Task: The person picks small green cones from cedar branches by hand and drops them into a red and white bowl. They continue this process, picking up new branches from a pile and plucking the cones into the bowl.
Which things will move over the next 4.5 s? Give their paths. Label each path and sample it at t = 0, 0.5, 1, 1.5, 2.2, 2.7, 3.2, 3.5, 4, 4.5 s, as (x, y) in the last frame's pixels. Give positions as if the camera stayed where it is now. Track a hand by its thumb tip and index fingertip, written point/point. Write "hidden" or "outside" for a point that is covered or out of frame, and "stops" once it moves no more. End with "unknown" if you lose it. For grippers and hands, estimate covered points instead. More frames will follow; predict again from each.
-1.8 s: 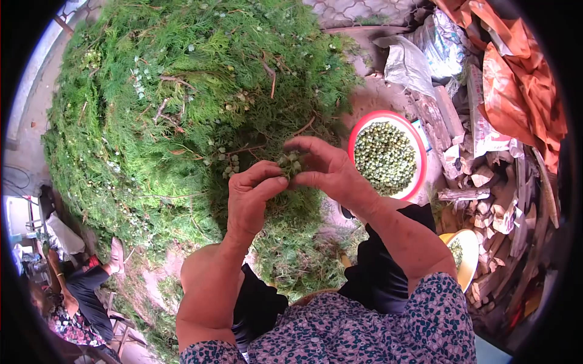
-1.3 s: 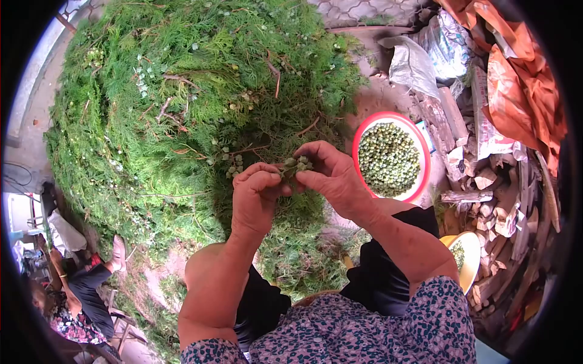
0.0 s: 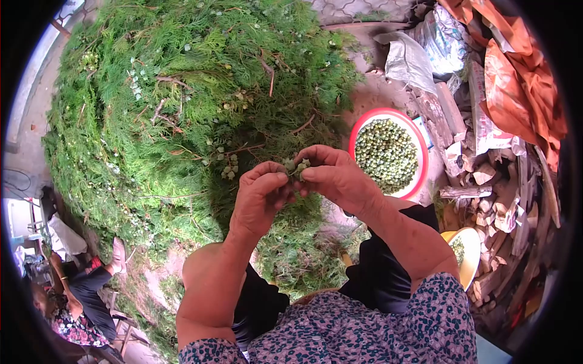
small cedar sprig: (291, 169) (302, 182) (299, 182) (318, 188) (346, 271) hidden hidden hidden hidden hidden
small cluster of green cones: (302, 166) (326, 161) hidden hidden hidden hidden hidden hidden hidden hidden
leafy cedar branch with green cones: (232, 152) (232, 152) (232, 152) (232, 152) (232, 152) (232, 152) (226, 156) (212, 133) (217, 166) (243, 236)
left hand: (282, 176)/(284, 174) (287, 190)/(291, 186) (285, 188)/(288, 184) (307, 190)/(310, 190) (338, 272)/(350, 264) (316, 276)/(325, 261) (296, 249)/(301, 234) (283, 245)/(286, 230) (253, 247)/(249, 240) (243, 284)/(246, 265)
right hand: (307, 172)/(298, 161) (333, 162)/(325, 151) (421, 131)/(428, 121) (329, 199)/(315, 181) (410, 136)/(411, 123) (281, 167)/(275, 159) (256, 154)/(257, 152) (251, 145)/(249, 139) (237, 149)/(241, 149) (268, 236)/(266, 233)

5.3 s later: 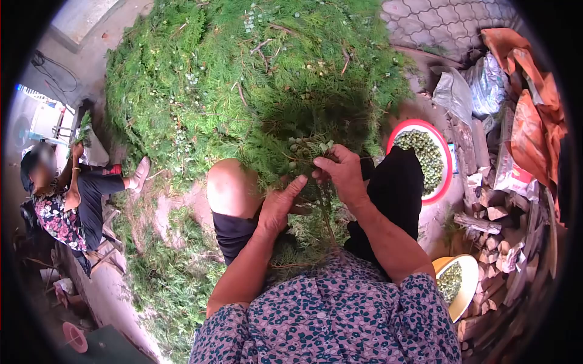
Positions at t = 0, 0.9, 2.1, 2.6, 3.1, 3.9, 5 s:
leafy cedar branch with green cones: (305, 162) (304, 168) (319, 178) (330, 143) (309, 151) (313, 157) (329, 147)
left hand: (301, 178)/(300, 171) (302, 168)/(305, 165) (315, 169)/(319, 168) (298, 167)/(298, 159) (299, 158)/(298, 143) (312, 166)/(313, 167) (341, 187)/(356, 171)
right hand: (318, 160)/(318, 158) (312, 171)/(312, 163) (323, 200)/(328, 198) (339, 164)/(339, 163) (318, 177)/(315, 172) (319, 162)/(320, 159) (343, 162)/(338, 156)

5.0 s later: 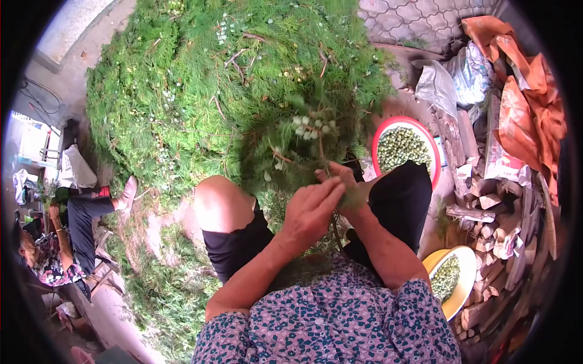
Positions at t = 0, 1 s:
leafy cedar branch with green cones: (310, 159) (291, 165)
left hand: (325, 201)/(339, 185) (262, 173)/(263, 183)
right hand: (326, 173)/(320, 167) (327, 165)/(331, 150)

